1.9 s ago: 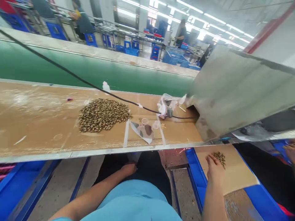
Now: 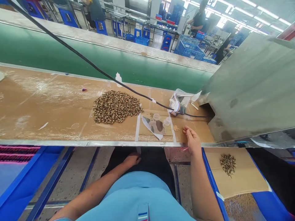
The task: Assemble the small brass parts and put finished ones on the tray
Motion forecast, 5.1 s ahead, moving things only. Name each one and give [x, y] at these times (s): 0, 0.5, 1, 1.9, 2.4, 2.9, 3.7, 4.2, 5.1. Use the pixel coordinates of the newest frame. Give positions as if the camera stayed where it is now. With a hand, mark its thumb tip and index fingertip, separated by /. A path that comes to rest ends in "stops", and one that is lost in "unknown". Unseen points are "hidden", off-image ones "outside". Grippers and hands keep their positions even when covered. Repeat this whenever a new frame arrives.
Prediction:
left hand: [139, 160]/[141, 160] [141, 159]/[142, 159] [143, 160]/[145, 158] [164, 132]/[162, 133] [162, 131]/[160, 134] [162, 131]/[160, 134] [162, 131]/[161, 133] [161, 132]/[161, 133] [147, 127]/[150, 127]
right hand: [187, 129]/[183, 126] [182, 130]/[181, 132] [180, 127]/[180, 130] [170, 131]/[169, 133] [162, 132]/[161, 133] [163, 132]/[160, 133] [162, 132]/[161, 133] [162, 132]/[161, 133] [163, 131]/[163, 132]

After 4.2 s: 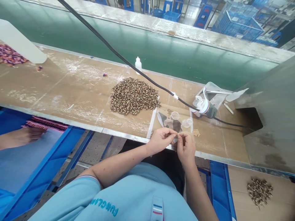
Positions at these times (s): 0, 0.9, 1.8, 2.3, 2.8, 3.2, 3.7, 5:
left hand: [178, 136]/[178, 136] [162, 127]/[165, 127] [144, 111]/[149, 109] [176, 134]/[174, 133] [175, 135]/[174, 132] [176, 136]/[175, 134] [176, 135]/[174, 134] [172, 132]/[170, 130]
right hand: [179, 136]/[177, 136] [180, 135]/[180, 136] [184, 132]/[183, 134] [191, 132]/[190, 133] [194, 122]/[194, 124] [194, 122]/[193, 124] [194, 122]/[192, 125] [177, 133]/[176, 136]

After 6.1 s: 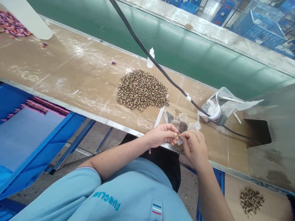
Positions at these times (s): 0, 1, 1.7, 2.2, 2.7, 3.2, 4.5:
small brass part: [178, 134] [178, 135] [178, 134] [181, 135] [182, 139] [181, 141] hidden
left hand: [181, 135]/[177, 133] [181, 136]/[176, 133] [181, 135]/[176, 133] [183, 135]/[177, 133] [181, 140]/[179, 140] [178, 142]/[180, 144] [184, 142]/[182, 137]
right hand: [182, 136]/[180, 138] [182, 138]/[179, 138] [182, 142]/[179, 134] [185, 143]/[184, 136] [186, 143]/[185, 142] [185, 143]/[182, 143] [206, 144]/[204, 145]

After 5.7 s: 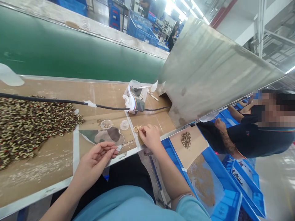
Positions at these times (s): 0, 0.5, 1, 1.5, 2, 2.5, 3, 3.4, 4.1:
right hand: [140, 131]/[139, 133] [115, 148]/[115, 149] [115, 146]/[113, 147] [116, 146]/[114, 147] [116, 146]/[114, 147] [115, 145]/[114, 147] [116, 146]/[114, 148] stops

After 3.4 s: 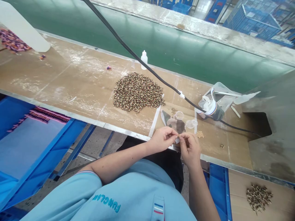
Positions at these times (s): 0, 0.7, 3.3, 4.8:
left hand: [176, 137]/[178, 138] [176, 138]/[179, 141] [151, 116]/[152, 116] [175, 137]/[174, 135]
right hand: [181, 137]/[179, 138] [181, 138]/[179, 138] [196, 133]/[195, 134] [199, 123]/[198, 126]

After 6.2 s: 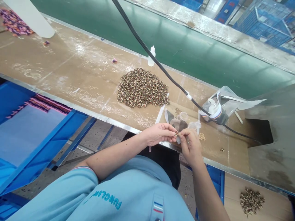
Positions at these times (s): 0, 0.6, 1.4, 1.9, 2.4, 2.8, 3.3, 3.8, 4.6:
small brass part: [177, 133] [177, 134] [177, 133] [177, 133] [177, 131] [173, 126] [175, 128] [180, 133] [174, 125]
left hand: [179, 135]/[175, 132] [175, 135]/[176, 132] [179, 134]/[175, 132] [178, 134]/[175, 132] [176, 130]/[175, 129] [173, 127]/[173, 126] [177, 130]/[173, 129] [181, 134]/[178, 133] [176, 127]/[173, 127]
right hand: [181, 134]/[179, 137] [180, 134]/[178, 137] [180, 134]/[178, 135] [179, 135]/[178, 136] [181, 133]/[179, 133] [175, 137]/[175, 138] [171, 138]/[170, 138] [172, 138]/[172, 139] [183, 134]/[182, 133]

